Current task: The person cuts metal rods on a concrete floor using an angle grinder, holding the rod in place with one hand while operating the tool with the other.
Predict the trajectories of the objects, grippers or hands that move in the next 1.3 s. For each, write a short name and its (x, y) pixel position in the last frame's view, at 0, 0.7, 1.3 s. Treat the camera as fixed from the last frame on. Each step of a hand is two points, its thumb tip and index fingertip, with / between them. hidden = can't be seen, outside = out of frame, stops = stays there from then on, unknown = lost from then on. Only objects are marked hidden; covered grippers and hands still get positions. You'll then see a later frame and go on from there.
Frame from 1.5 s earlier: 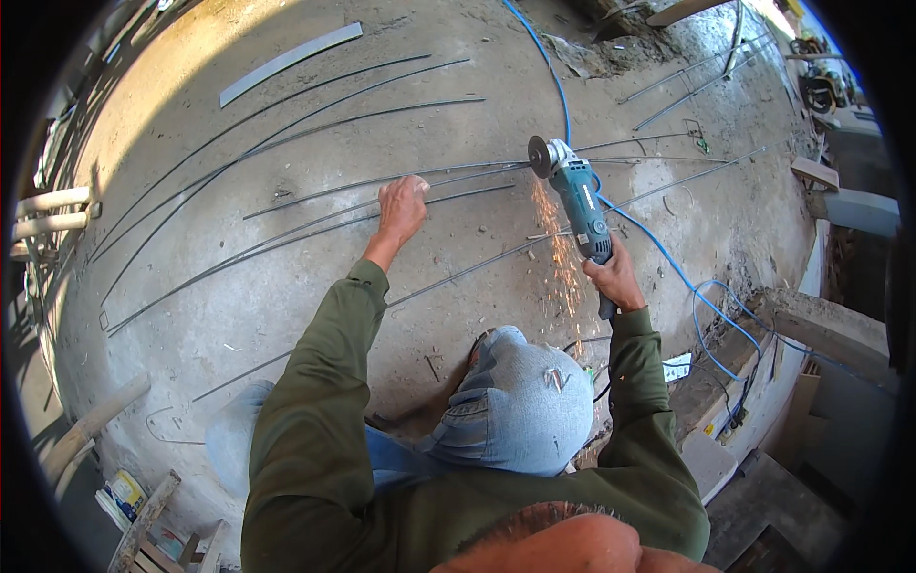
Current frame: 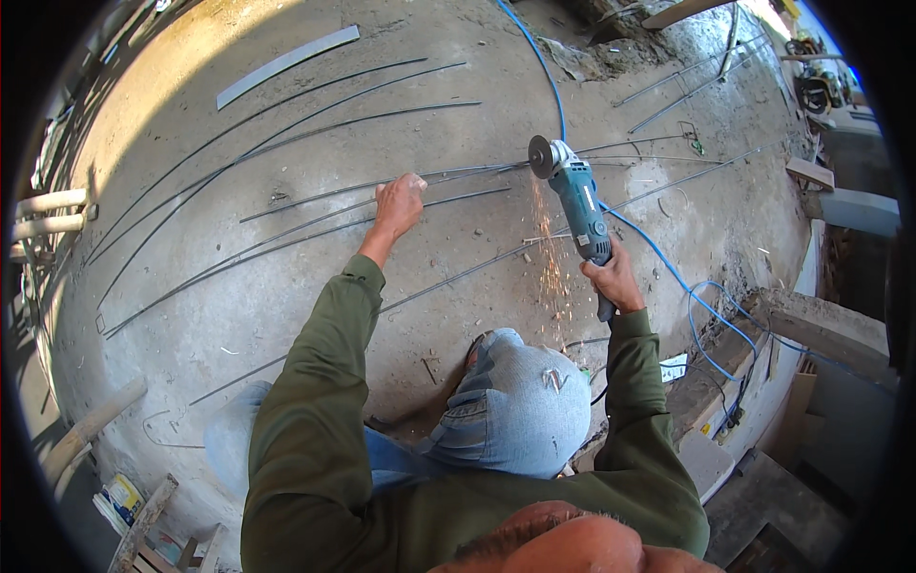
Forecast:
teal angle grinder: (580, 205) (605, 230) (646, 361)
left hand: (417, 185)/(419, 186) (424, 184)/(412, 180) (401, 179)/(395, 175)
right hand: (584, 266)/(588, 236) (590, 284)/(595, 268) (628, 373)/(618, 374)

